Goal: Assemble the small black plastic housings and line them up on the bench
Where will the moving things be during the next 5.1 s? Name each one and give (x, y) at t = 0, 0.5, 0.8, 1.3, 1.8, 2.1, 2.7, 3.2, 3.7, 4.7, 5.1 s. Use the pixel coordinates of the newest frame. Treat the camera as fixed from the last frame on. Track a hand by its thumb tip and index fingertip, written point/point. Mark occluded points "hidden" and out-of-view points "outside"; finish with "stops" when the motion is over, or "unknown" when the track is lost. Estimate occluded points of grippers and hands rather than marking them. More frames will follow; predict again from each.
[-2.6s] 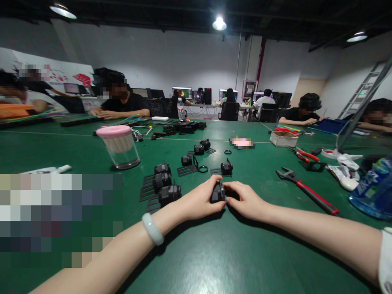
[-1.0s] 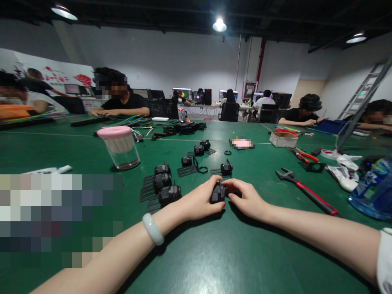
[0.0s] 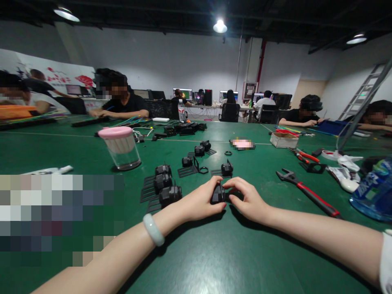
right hand: (234, 197)/(223, 188) (231, 201)/(220, 188) (230, 204)/(220, 189) (233, 198)/(223, 189) (232, 199)/(221, 187) stops

